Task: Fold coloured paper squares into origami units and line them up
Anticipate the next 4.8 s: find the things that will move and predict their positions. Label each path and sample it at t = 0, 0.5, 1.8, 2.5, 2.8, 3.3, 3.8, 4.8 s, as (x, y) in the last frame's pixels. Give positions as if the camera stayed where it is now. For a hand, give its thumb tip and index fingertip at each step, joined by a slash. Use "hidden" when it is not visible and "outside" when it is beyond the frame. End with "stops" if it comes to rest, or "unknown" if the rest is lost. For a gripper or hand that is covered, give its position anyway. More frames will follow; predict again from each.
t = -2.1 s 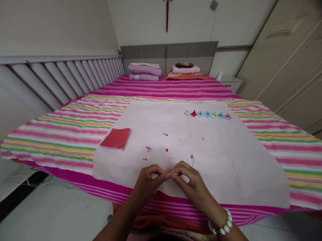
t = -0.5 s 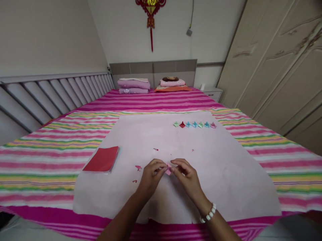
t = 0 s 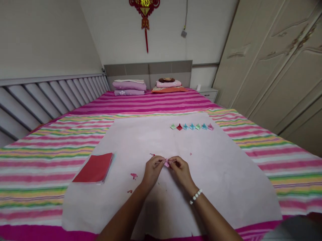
pink origami unit: (167, 163) (167, 163) (168, 165) (165, 159) (168, 134) (167, 131) (167, 127) (167, 127)
left hand: (165, 160)/(167, 161) (165, 161)/(164, 162) (164, 165)/(167, 160) (160, 163)/(156, 154) (161, 164)/(158, 156) (162, 166)/(161, 158) (162, 165)/(161, 158) (135, 167)/(137, 163)
right hand: (168, 160)/(169, 162) (169, 162)/(169, 164) (169, 164)/(165, 163) (171, 160)/(170, 163) (170, 136)/(169, 137) unknown

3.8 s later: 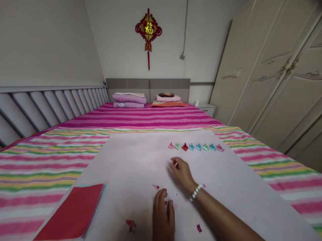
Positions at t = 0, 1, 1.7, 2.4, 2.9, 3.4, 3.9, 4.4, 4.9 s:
red paper square: (73, 212) (73, 212) (73, 212) (75, 214) (74, 214) (73, 215) (81, 229) outside outside
left hand: (169, 202)/(167, 191) (133, 211)/(137, 203) (86, 229)/(84, 212) (81, 227)/(85, 212) (83, 233)/(83, 211) (78, 227)/(78, 227) (48, 224)/(53, 225) outside outside/(155, 240)
right hand: (173, 159)/(171, 155) (174, 197)/(170, 193) (175, 198)/(172, 194) (175, 198)/(172, 194) (175, 198)/(172, 194) (175, 198)/(172, 194) (173, 198)/(172, 196) outside/(168, 229) outside

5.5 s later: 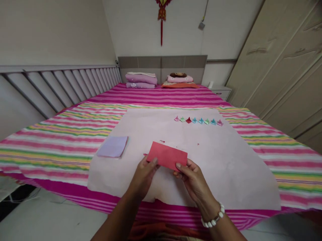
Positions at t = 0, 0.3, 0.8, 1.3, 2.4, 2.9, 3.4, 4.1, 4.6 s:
red paper square: (167, 157) (157, 158) (160, 164) (162, 162) (171, 173) (172, 180) (172, 182) (168, 178) (171, 184)
left hand: (159, 157)/(162, 155) (162, 159)/(163, 159) (166, 167)/(168, 160) (170, 170)/(171, 171) (167, 172)/(165, 163) (167, 173)/(165, 174) (166, 173)/(163, 180) (164, 169)/(165, 184) (167, 173)/(171, 187)
right hand: (176, 164)/(176, 162) (171, 175)/(176, 153) (175, 176)/(166, 174) (172, 172)/(173, 176) (173, 169)/(173, 168) (171, 172)/(174, 159) (178, 161)/(178, 163) (175, 168)/(173, 182) (175, 166)/(175, 177)

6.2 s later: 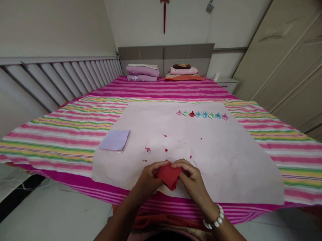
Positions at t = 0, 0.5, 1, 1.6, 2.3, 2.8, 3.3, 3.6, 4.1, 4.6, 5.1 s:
red paper square: (170, 176) (172, 174) (173, 170) (176, 166) (172, 166) (171, 166) (171, 167) (171, 167) (170, 168) stops
left hand: (168, 177)/(170, 163) (167, 165)/(172, 162) (166, 167)/(162, 158) (174, 173)/(170, 174) (165, 169)/(167, 155) (164, 169)/(164, 163) (162, 170)/(165, 170) (166, 170)/(166, 165) (169, 171)/(169, 157) (166, 171)/(172, 170) (162, 169)/(168, 166)
right hand: (177, 170)/(171, 168) (174, 167)/(172, 162) (174, 167)/(175, 170) (173, 165)/(174, 169) (175, 169)/(177, 155) (175, 169)/(175, 158) (175, 169)/(175, 165) (174, 169)/(175, 168) (174, 170)/(175, 157) (174, 172)/(173, 168) (176, 173)/(174, 175)

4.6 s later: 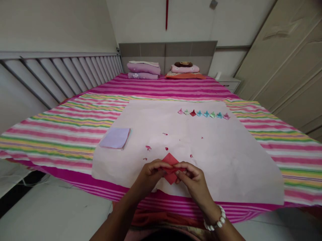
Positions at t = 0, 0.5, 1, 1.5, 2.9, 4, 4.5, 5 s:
red paper square: (171, 168) (170, 168) (168, 168) (169, 167) (176, 173) (171, 174) stops
left hand: (167, 170)/(172, 168) (163, 168)/(169, 165) (169, 170)/(164, 169) (167, 165)/(157, 151) (176, 181)/(176, 187) (164, 165)/(168, 163) (171, 170)/(168, 171) (170, 169)/(170, 171)
right hand: (175, 171)/(174, 167) (176, 172)/(175, 174) (176, 172)/(174, 162) (173, 169)/(177, 176) (179, 173)/(181, 174) (179, 172)/(178, 172) (180, 172)/(175, 169) (173, 171)/(173, 172)

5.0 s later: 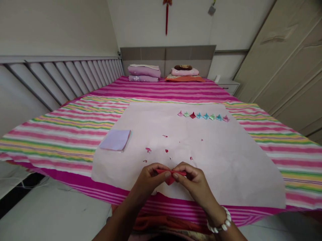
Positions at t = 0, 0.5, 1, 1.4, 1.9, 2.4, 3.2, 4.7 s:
red paper square: (171, 177) (171, 178) (165, 175) (166, 165) (172, 171) (173, 176) (173, 173) (171, 171)
left hand: (170, 172)/(170, 173) (171, 173)/(171, 175) (164, 162)/(164, 169) (168, 167)/(165, 176) (167, 170)/(162, 178) (168, 173)/(167, 179) (170, 170)/(169, 170) (170, 172)/(170, 159)
right hand: (173, 174)/(173, 174) (172, 172)/(175, 177) (172, 170)/(174, 177) (172, 167)/(176, 177) (180, 163)/(177, 178) (177, 167)/(176, 176) (171, 171)/(171, 172) (177, 169)/(170, 168)

